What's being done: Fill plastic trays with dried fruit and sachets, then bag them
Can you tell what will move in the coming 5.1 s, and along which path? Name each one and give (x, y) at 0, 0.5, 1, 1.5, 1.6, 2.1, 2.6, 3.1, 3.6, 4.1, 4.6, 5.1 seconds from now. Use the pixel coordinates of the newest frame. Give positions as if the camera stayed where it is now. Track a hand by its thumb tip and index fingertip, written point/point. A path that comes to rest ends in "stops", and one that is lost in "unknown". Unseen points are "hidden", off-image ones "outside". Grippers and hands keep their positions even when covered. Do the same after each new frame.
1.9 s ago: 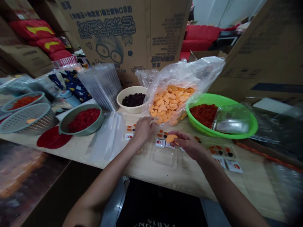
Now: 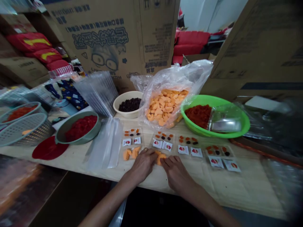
orange dried fruit slices: hidden hidden (157, 120) (188, 165) stops
orange dried fruit slices: hidden hidden (184, 119) (196, 166) stops
orange dried fruit slices: hidden hidden hidden hidden hidden hidden hidden (190, 145) (230, 185) (226, 182) stops
orange dried fruit slices: hidden hidden hidden hidden hidden hidden hidden (243, 149) (245, 187) (239, 186) stops
left hand: (153, 161)/(158, 163) (154, 118)/(156, 117) (156, 123)/(158, 120) (179, 168)/(187, 170) (180, 169)/(191, 169) (161, 133)/(168, 129) (153, 115)/(154, 110) (192, 144)/(190, 138) (228, 197)/(235, 195) (240, 201)/(242, 187) (190, 132)/(199, 121) (134, 155)/(129, 144)
right hand: (169, 170)/(161, 165) (160, 117)/(157, 113) (191, 124)/(190, 125) (205, 167)/(202, 167) (208, 171)/(202, 169) (193, 145)/(187, 146) (160, 125)/(157, 119) (248, 152)/(242, 149) (265, 204)/(248, 185) (265, 198)/(258, 176) (209, 148)/(205, 124) (150, 149)/(146, 145)

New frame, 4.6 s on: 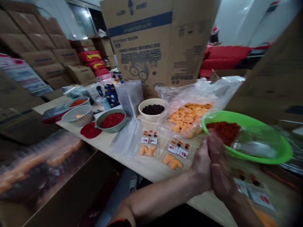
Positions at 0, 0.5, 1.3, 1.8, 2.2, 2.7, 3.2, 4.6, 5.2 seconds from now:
clear plastic lid: hidden hidden hidden hidden outside (172, 137) (150, 145) (142, 144) (142, 144)
stack of clear plastic lids: (256, 143) (256, 143) (256, 143) (256, 143) (256, 143) (256, 143) (256, 143) (269, 135) (175, 148)
left hand: (205, 139)/(217, 133) (150, 152)/(147, 142) unknown
right hand: (224, 158)/(222, 135) (164, 152)/(161, 148) (252, 175)/(244, 161) outside outside (214, 170)/(200, 149) (166, 156)/(167, 146) (286, 132)/(283, 135) (171, 167)/(178, 143)

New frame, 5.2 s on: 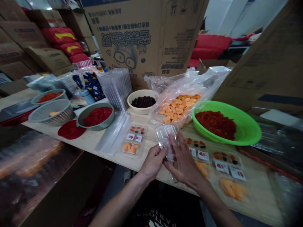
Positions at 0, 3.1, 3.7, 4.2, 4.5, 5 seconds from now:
stack of clear plastic lids: (169, 140) hidden (193, 154) (195, 157) stops
left hand: (170, 146)/(174, 144) (177, 150)/(169, 134) (203, 149)/(196, 147) (204, 152)/(199, 152) (203, 152)/(197, 150) (202, 152)/(196, 150)

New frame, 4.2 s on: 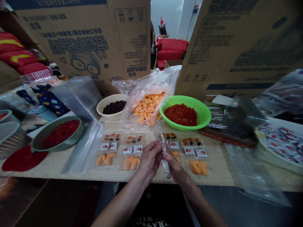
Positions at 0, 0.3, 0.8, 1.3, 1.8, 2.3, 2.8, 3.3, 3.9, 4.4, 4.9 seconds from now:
clear plastic snack tray: (172, 146) (172, 146) (172, 146) (172, 146) (169, 147) (159, 146) stops
stack of clear plastic lids: (163, 150) (163, 150) (163, 150) (173, 148) (183, 147) (211, 150) (179, 153) (181, 154) (184, 149) (182, 143) (219, 112)
clear plastic lid: hidden hidden hidden (164, 145) (169, 147) (170, 145) (156, 144) stops
left hand: (163, 143)/(162, 144) (163, 144)/(161, 143) (163, 144)/(162, 144) (160, 141)/(160, 145) (166, 152)/(165, 143) (179, 146)/(176, 138) (181, 149)/(178, 148) (182, 148)/(180, 150) (188, 144)/(184, 143) (182, 142)/(181, 147) (190, 153)/(186, 156)

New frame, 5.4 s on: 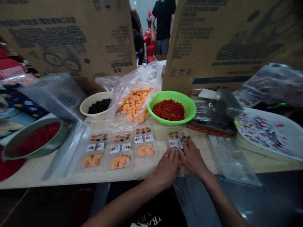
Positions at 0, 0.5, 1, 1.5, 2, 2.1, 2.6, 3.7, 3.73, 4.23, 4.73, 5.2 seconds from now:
clear plastic snack tray: (95, 150) (95, 150) (95, 150) (95, 150) (95, 150) (95, 150) (95, 150) (95, 150) (95, 150) (95, 150) (103, 153) (98, 181)
orange dried fruit slices: (92, 161) (92, 161) (92, 161) (92, 161) (92, 161) (92, 161) (92, 161) (92, 161) (92, 161) (92, 161) (112, 160) (122, 182)
clear plastic bag: hidden hidden hidden hidden hidden (69, 150) (74, 148) (65, 147) (66, 147) (67, 146) (91, 141) (99, 147)
left hand: (181, 168)/(181, 152) (123, 163)/(122, 147) (130, 174)/(128, 149) (113, 158)/(110, 147) (71, 168)/(73, 156) (65, 172)/(67, 158) (70, 160)/(71, 162) (69, 156)/(73, 153) (68, 156)/(73, 153) (70, 160)/(77, 147) (99, 160)/(99, 147) (90, 155)/(94, 142)
right hand: (181, 148)/(182, 139) (153, 148)/(153, 137) (135, 143)/(133, 134) (131, 145)/(132, 135) (107, 156)/(104, 144) (108, 157)/(104, 144) (92, 156)/(87, 147) (82, 154)/(81, 148) (83, 152)/(82, 147) (103, 136)/(104, 131) (110, 144)/(109, 144) (105, 161)/(104, 156)

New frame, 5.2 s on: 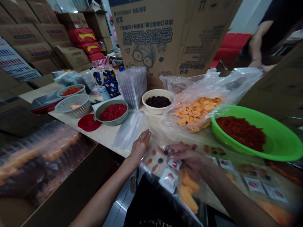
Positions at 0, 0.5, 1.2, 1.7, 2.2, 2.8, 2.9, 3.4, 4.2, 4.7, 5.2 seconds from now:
clear plastic snack tray: (171, 177) (173, 162) (161, 157) (154, 159) (149, 145) (147, 134) (146, 133) (154, 126) (148, 126) stops
orange dried fruit slices: (188, 190) (182, 174) (164, 168) (161, 169) (152, 155) (154, 144) (154, 142) (156, 133) (152, 135) hidden hidden
clear plastic bag: (154, 139) (155, 141) (157, 147) (149, 149) (150, 138) (147, 130) (147, 129) (154, 125) (149, 125) stops
left hand: (146, 142)/(152, 133) (146, 149)/(158, 140) (147, 163)/(158, 148) (161, 185)/(158, 157) (148, 163)/(152, 158) (146, 152)/(143, 140) (146, 151)/(148, 141) (146, 149)/(154, 140) (121, 141)/(124, 140) (134, 137)/(135, 138) (128, 120)/(130, 119)
right hand: (172, 158)/(166, 152) (173, 151)/(171, 148) (169, 144)/(167, 140) (160, 151)/(155, 142) (150, 141)/(149, 139) (147, 149)/(144, 147) (148, 151)/(144, 148) (171, 155)/(165, 150) (155, 150)/(151, 151) (144, 144)/(144, 131) (133, 127)/(134, 118)

